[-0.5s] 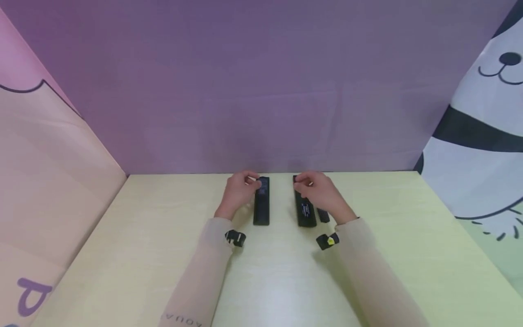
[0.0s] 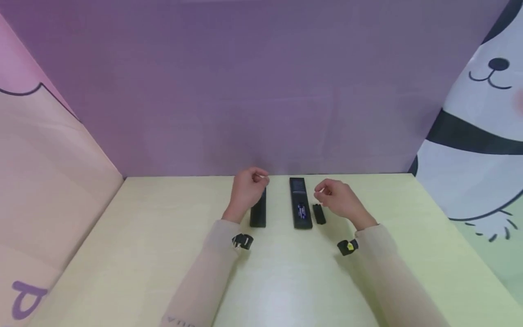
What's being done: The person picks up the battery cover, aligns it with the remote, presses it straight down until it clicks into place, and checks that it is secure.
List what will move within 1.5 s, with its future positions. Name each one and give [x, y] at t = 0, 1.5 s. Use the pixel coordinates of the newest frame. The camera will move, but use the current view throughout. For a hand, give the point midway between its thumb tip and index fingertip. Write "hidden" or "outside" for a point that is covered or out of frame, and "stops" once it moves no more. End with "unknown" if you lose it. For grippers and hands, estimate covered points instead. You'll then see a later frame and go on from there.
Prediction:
left hand: [271, 176] [301, 190]
right hand: [317, 193] [319, 208]

